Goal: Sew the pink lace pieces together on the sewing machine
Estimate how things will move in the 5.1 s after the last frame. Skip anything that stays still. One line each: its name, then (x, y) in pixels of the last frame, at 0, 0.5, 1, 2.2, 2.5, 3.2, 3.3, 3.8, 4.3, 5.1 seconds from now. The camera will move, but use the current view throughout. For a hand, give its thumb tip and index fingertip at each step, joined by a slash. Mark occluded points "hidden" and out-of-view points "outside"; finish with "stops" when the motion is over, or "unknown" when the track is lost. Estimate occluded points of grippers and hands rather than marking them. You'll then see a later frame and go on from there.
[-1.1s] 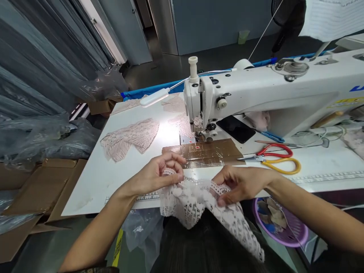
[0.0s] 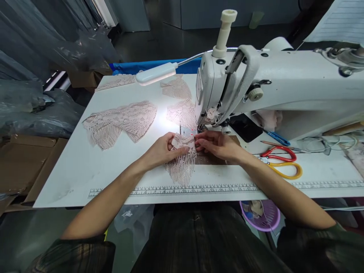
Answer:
pink lace piece: (183, 158) (181, 158) (182, 155) (179, 150) (180, 150) (179, 150) (179, 150) (180, 149) (182, 152) (186, 148)
left hand: (188, 146)/(184, 142) (183, 149)/(175, 130) (177, 171)/(178, 160) (186, 179)/(191, 177) (187, 179)/(193, 174) (185, 175)/(193, 173) (185, 175)/(193, 173) (185, 176)/(192, 175) (187, 176)/(193, 175) (192, 174)/(194, 162)
right hand: (198, 141)/(194, 140) (201, 150)/(191, 142) (202, 148)/(191, 140) (202, 152)/(191, 143) (204, 152)/(191, 142) (204, 151)/(192, 142) (204, 151)/(193, 142) (204, 150)/(192, 141) (211, 154)/(196, 151) (206, 160)/(193, 157)

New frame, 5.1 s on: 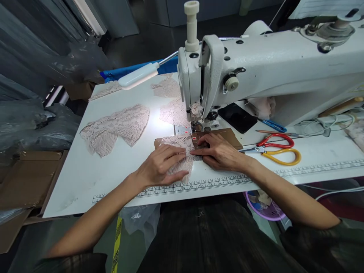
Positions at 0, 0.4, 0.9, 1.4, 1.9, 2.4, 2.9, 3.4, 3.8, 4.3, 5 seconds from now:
pink lace piece: (180, 146) (182, 162) (185, 155) (186, 154) (187, 153) (187, 154) (188, 151) (189, 147) (184, 139) (181, 129) (181, 132)
left hand: (188, 171)/(189, 159) (189, 150)/(192, 141) (190, 141)/(192, 134) (190, 141)/(193, 132) (190, 141)/(193, 132) (190, 142)/(192, 132) (191, 145)/(193, 138) (191, 139)/(192, 131) (182, 122)/(181, 118) (189, 150)/(191, 146) (191, 150)/(189, 149)
right hand: (202, 156)/(190, 154) (202, 157)/(190, 154) (202, 149)/(190, 145) (202, 147)/(189, 144) (201, 147)/(190, 144) (201, 147)/(190, 144) (201, 146)/(192, 141) (201, 141)/(191, 135) (202, 144)/(192, 138) (208, 137)/(200, 131) (194, 155)/(194, 153)

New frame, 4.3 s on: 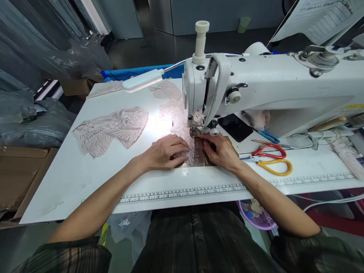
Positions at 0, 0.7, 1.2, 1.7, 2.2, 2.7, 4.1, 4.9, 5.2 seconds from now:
pink lace piece: (180, 134) (180, 137) (181, 138) (180, 138) (180, 138) (178, 134) (177, 133) (175, 129) (174, 128)
left hand: (187, 156)/(189, 152) (189, 156)/(187, 155) (187, 155)/(190, 157) (188, 159)/(190, 160) (189, 160)/(190, 162) (188, 160)/(190, 159) (189, 156)/(191, 154) (190, 151)/(190, 148) (190, 151)/(190, 145)
right hand: (206, 144)/(198, 137) (192, 161)/(192, 160) (203, 148)/(195, 143) (202, 151)/(192, 144) (201, 154)/(190, 152) (201, 153)/(190, 149) (202, 150)/(191, 147) (198, 148)/(190, 142) (199, 149)/(190, 144)

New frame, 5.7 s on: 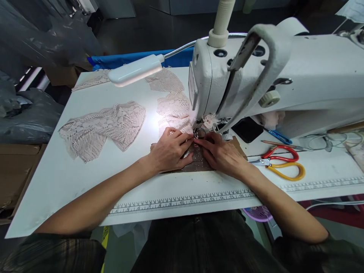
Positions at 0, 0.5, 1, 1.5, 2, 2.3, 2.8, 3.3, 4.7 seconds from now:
pink lace piece: (176, 124) (177, 123) (177, 121) (176, 121) (178, 121) (177, 121) (178, 120) (176, 115) (176, 122)
pink lace piece: (103, 128) (103, 128) (103, 128) (103, 128) (103, 128) (103, 128) (103, 128) (103, 128) (114, 130)
left hand: (193, 153)/(194, 145) (194, 152)/(194, 140) (194, 151)/(195, 138) (193, 152)/(197, 139) (193, 151)/(196, 138) (193, 151)/(196, 138) (193, 151)/(196, 138) (192, 146)/(193, 131) (119, 131)/(113, 121)
right hand: (203, 150)/(194, 142) (216, 144)/(211, 147) (217, 138)/(215, 139) (218, 138)/(214, 135) (214, 137)/(215, 140) (216, 132)/(220, 141) (211, 137)/(213, 140) (216, 139)/(215, 136) unknown

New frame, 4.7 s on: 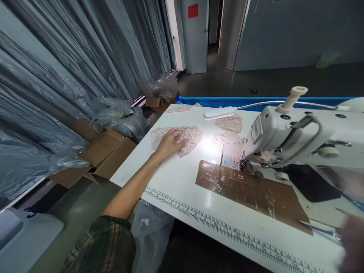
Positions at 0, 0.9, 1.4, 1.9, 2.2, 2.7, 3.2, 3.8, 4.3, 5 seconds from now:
pink lace piece: (181, 140) (198, 175) (211, 176) (187, 160) (108, 138) (170, 232) (259, 260) (244, 189) (240, 192) (228, 188)
pink lace piece: hidden hidden (221, 192) (206, 175) (195, 145) (176, 138) stops
left hand: (185, 141)/(183, 134) (201, 181)/(193, 180) (195, 156)/(188, 158) (184, 147)/(179, 138) (95, 128)/(82, 122) (188, 218)/(197, 221) (217, 215)/(233, 204) (224, 165)/(223, 159) (241, 196)/(233, 170) (225, 172)/(220, 166)

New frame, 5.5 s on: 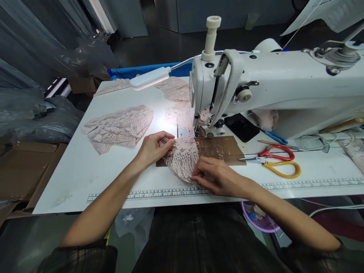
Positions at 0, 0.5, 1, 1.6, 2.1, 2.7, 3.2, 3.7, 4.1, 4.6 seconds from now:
pink lace piece: (183, 158) (183, 157) (183, 158) (181, 152) (180, 154) (181, 151) (182, 152) (184, 152) (186, 165) (188, 158)
left hand: (177, 141)/(175, 141) (176, 142)/(174, 139) (178, 146)/(175, 144) (187, 184)/(184, 182) (185, 177)/(185, 179) (183, 174)/(183, 175) (186, 176)/(187, 177) (190, 170)/(192, 159) (193, 156)/(195, 145) (192, 148)/(196, 138)
right hand: (195, 178)/(196, 178) (201, 150)/(193, 144) (205, 153)/(195, 152) (204, 152)/(194, 150) (204, 151)/(193, 147) (202, 151)/(191, 141) (209, 152)/(194, 149) (204, 161)/(191, 159) (204, 161)/(192, 158) (205, 154)/(193, 151)

